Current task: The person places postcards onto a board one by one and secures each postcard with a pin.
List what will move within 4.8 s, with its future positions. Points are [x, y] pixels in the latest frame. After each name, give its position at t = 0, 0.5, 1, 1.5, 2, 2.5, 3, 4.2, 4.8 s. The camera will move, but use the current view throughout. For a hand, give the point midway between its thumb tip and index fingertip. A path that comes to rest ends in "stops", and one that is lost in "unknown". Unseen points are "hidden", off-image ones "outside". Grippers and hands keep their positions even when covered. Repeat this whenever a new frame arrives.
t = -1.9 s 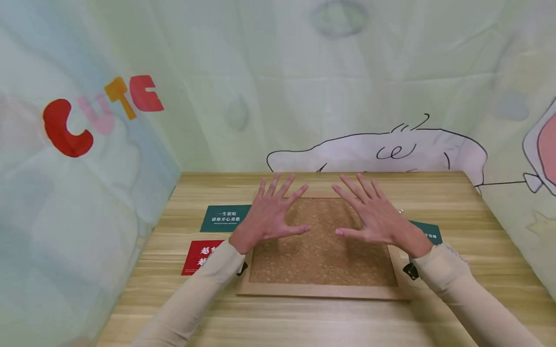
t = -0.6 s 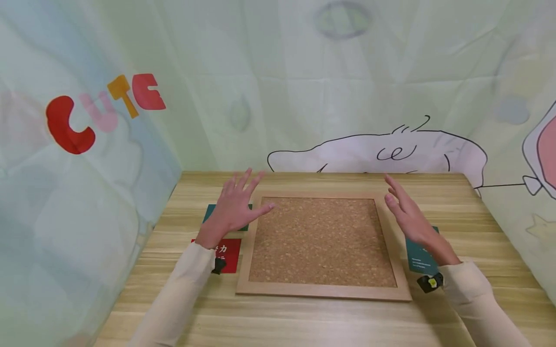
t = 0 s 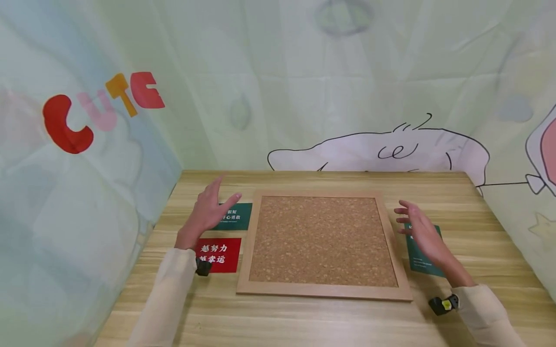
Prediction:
teal postcard with two large lines of white text: [227, 217] [227, 217] [227, 217] [228, 216] [227, 217] [218, 207] [222, 195] [272, 206] [280, 211]
left hand: [223, 186] [203, 200] [204, 211] [206, 215] [206, 219] [193, 205] [194, 194] [245, 202] [253, 208]
right hand: [391, 202] [387, 216] [380, 230] stops

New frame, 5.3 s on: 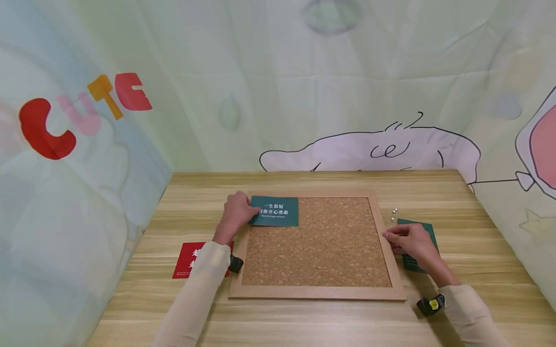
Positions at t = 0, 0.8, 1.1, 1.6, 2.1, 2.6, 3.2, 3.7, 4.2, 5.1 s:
right hand: [372, 233] [372, 233] [372, 233] [372, 233] [372, 233] [371, 232] [379, 221] stops

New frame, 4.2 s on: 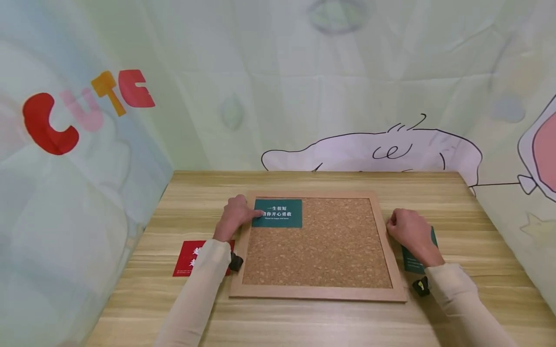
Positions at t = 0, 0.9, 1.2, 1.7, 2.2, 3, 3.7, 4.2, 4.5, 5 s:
small silver thumbtack: hidden hidden hidden [377, 202] [343, 194] [304, 198] [298, 202] stops
right hand: [381, 224] [380, 223] [381, 218] [364, 203] [331, 194] [295, 197] [287, 202] stops

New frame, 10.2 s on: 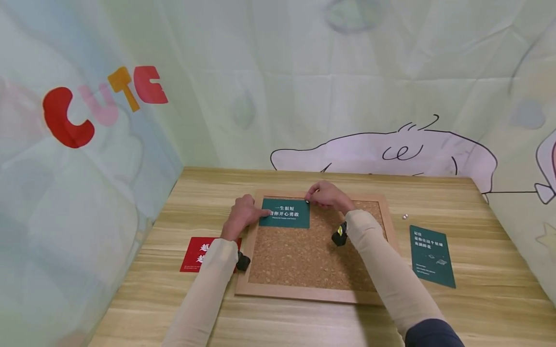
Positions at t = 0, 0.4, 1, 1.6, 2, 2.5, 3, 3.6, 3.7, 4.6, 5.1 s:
right hand: [296, 199] [297, 200] [299, 200] [299, 200] [299, 202] [300, 203] [299, 202] [298, 202] [299, 202] [326, 199] [368, 209]

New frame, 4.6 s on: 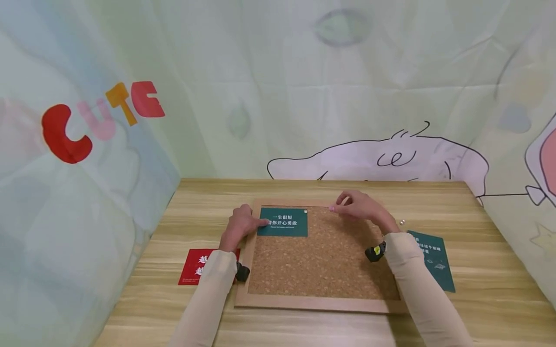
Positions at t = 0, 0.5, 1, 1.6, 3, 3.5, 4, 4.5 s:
right hand: [323, 206] [365, 215] [377, 229] stops

